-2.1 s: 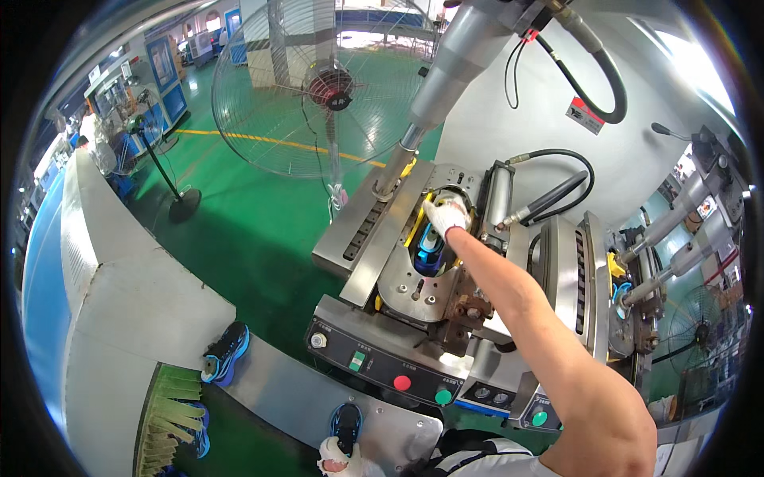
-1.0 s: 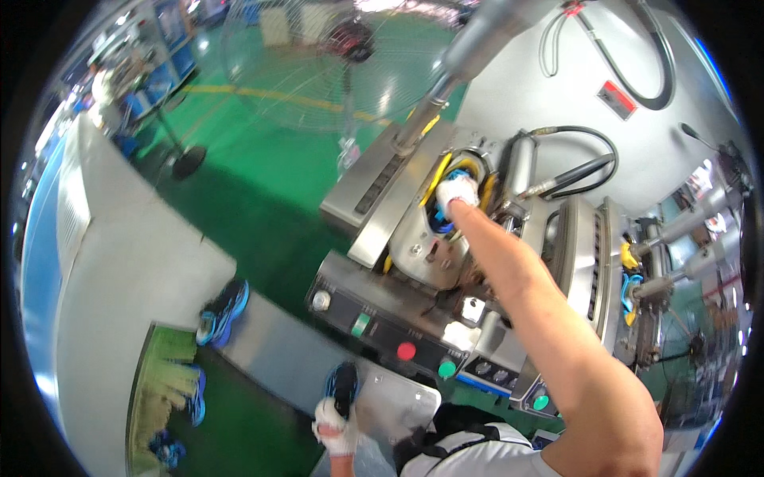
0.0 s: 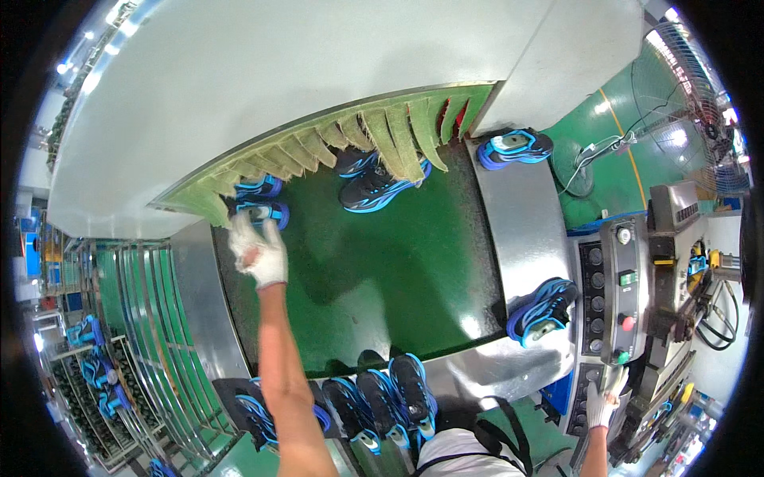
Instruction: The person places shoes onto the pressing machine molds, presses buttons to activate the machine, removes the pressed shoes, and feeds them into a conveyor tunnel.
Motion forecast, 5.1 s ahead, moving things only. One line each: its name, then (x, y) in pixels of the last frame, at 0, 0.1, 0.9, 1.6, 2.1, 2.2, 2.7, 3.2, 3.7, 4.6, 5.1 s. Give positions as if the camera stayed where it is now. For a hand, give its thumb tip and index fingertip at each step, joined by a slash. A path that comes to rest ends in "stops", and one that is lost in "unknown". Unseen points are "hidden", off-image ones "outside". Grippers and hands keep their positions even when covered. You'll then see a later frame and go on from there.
black and blue sneaker: (541, 311) (541, 311) (541, 311) (541, 311) (541, 311) (541, 311) (541, 311) (541, 311) (557, 286) outside outside
black and blue sneaker: (263, 216) (267, 212) (582, 380) outside (647, 467) (663, 440) (671, 387) (682, 406) stops
black and blue sneaker: (694, 396) (694, 396) (694, 396) (677, 396) (682, 396) (680, 395) (581, 353) (575, 347) (566, 333) outside outside
left hand: (268, 221)/(242, 213) (250, 205)/(234, 201) (601, 327)/(586, 339) (674, 400)/(681, 376) (684, 388)/(687, 377) (679, 389)/(686, 374) (568, 366)/(576, 333) (557, 368)/(560, 338) (548, 315)/(546, 284) outside outside
right hand: (591, 388)/(623, 368) (580, 407)/(609, 387) (598, 428)/(615, 389) outside (634, 471)/(633, 466) (648, 447)/(647, 447) (671, 379)/(668, 383) (595, 398)/(623, 390) (542, 337)/(546, 341) outside outside

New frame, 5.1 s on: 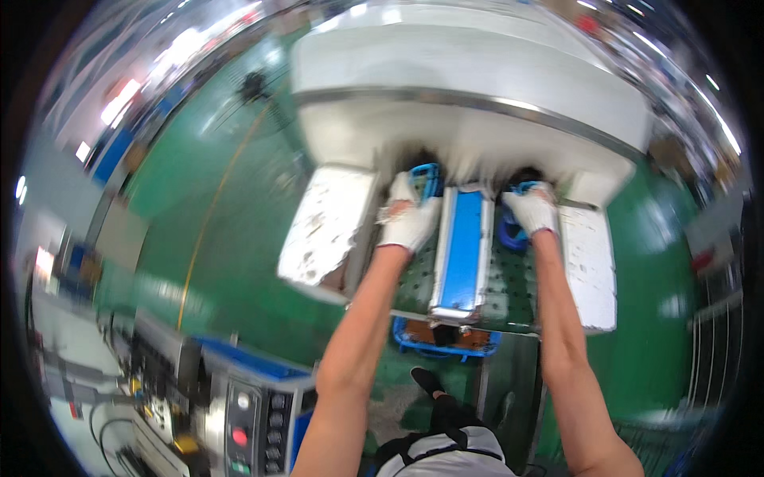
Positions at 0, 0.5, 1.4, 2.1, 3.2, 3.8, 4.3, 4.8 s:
left hand: (440, 206)/(415, 182) outside outside outside outside outside outside outside
right hand: (514, 205)/(534, 196) (366, 439)/(361, 422) outside outside outside outside outside outside

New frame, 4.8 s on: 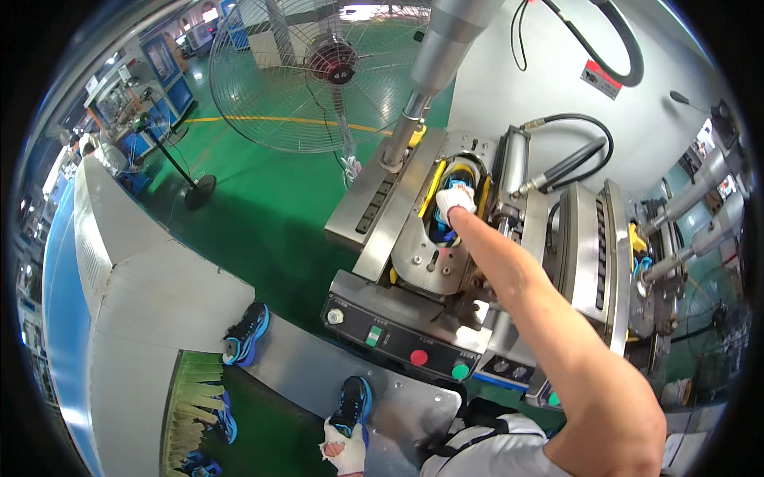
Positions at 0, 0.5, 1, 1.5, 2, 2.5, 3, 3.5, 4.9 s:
black and blue sneaker: (351, 409) (365, 413) (366, 406) (366, 406) (366, 406) (366, 406) hidden hidden (357, 404)
black and blue sneaker: (641, 267) (641, 267) (641, 267) (641, 267) (641, 267) (641, 267) (621, 272) (614, 341) (425, 414)
black and blue sneaker: (452, 203) (477, 229) (485, 185) stops
black and blue sneaker: (201, 465) (201, 465) (201, 465) (199, 473) outside (612, 454) (675, 429) (664, 322) (661, 276)
left hand: (360, 430)/(335, 420) (376, 428)/(347, 416) (240, 469)/(226, 470) (200, 463)/(200, 466) (297, 456)/(315, 461) (651, 385)/(662, 360) (618, 277)/(609, 261) (581, 367)/(582, 325) (373, 417)/(350, 396)
right hand: (443, 198)/(448, 202) (476, 251)/(487, 218) (483, 386)/(497, 351) (491, 450)/(507, 424) outside (583, 457)/(581, 434) (627, 462)/(630, 444) (669, 324)/(661, 316) (414, 421)/(442, 412)

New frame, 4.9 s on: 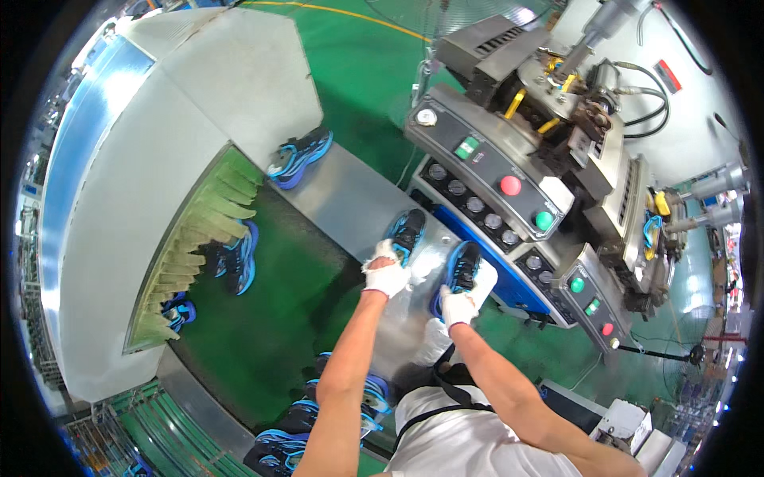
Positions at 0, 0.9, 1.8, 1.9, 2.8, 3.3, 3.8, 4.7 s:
black and blue sneaker: (403, 238) (626, 433) (634, 468) (634, 468) hidden hidden hidden hidden
black and blue sneaker: (458, 277) (597, 469) outside outside hidden hidden hidden hidden
black and blue sneaker: (240, 256) (240, 256) (240, 256) (240, 256) (260, 259) (423, 311) (597, 260) (636, 226)
left hand: (408, 266)/(388, 239) (605, 421)/(615, 396) (540, 348)/(537, 337) (475, 287)/(462, 280) (239, 262)/(241, 260) (383, 267)/(393, 274) (595, 154)/(603, 118) (549, 98)/(538, 79)
right hand: (444, 285)/(470, 284) (587, 465)/(578, 466) (602, 404)/(606, 399) (586, 388)/(589, 381) (513, 336)/(526, 321) (475, 332)/(478, 278) (605, 287)/(585, 263) (637, 261)/(620, 237)

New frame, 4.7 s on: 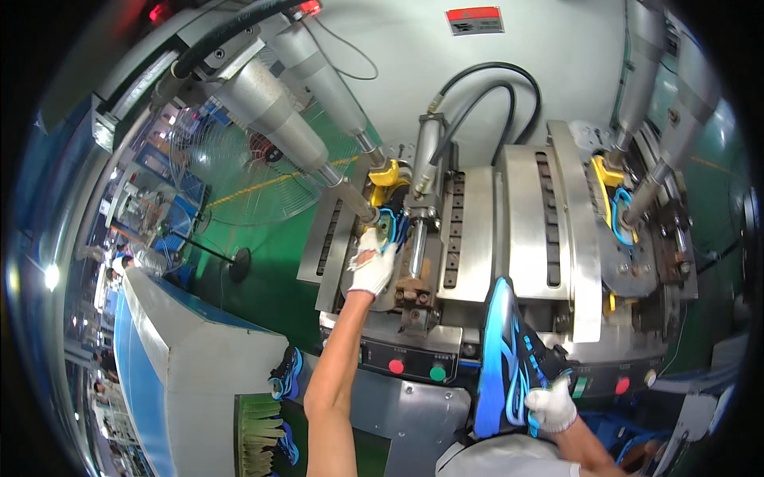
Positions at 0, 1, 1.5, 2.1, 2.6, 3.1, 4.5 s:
black and blue sneaker: (389, 223) (343, 409) (373, 430) (379, 431) (360, 448) stops
black and blue sneaker: (513, 358) (361, 257) (421, 233) (409, 234) hidden hidden hidden
black and blue sneaker: outside outside outside outside outside outside (648, 388)
left hand: (395, 245)/(377, 231) (355, 419)/(327, 411) (405, 434)/(383, 431) (407, 436)/(389, 433) outside outside (601, 217)/(591, 214)
right hand: (525, 400)/(520, 358) (369, 241)/(377, 232) (412, 214)/(415, 212) (470, 375)/(463, 344) (543, 405)/(543, 377) (480, 456)/(489, 429) (632, 420)/(630, 417)

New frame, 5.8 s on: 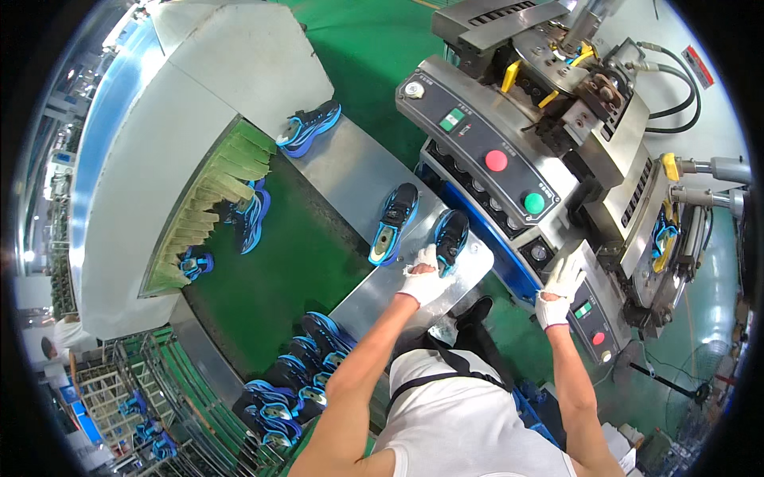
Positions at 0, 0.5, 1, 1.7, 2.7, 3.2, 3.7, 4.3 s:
black and blue sneaker: (393, 223) (403, 215) (531, 320) outside hidden hidden outside outside
black and blue sneaker: (448, 242) (443, 244) (549, 354) outside hidden hidden outside outside
black and blue sneaker: (195, 264) (195, 264) (195, 264) (195, 264) (195, 264) (209, 278) (304, 288) (539, 279)
left hand: (435, 277)/(418, 248) (393, 249)/(372, 223) (514, 341)/(515, 301) outside (229, 298)/(211, 297) (204, 282)/(199, 283) (266, 272)/(265, 274) (557, 202)/(582, 166)
right hand: (531, 290)/(558, 257) (417, 258)/(425, 268) (540, 360)/(529, 369) outside (454, 311)/(458, 293) (417, 288)/(431, 284) (356, 288)/(375, 259) (544, 310)/(537, 287)

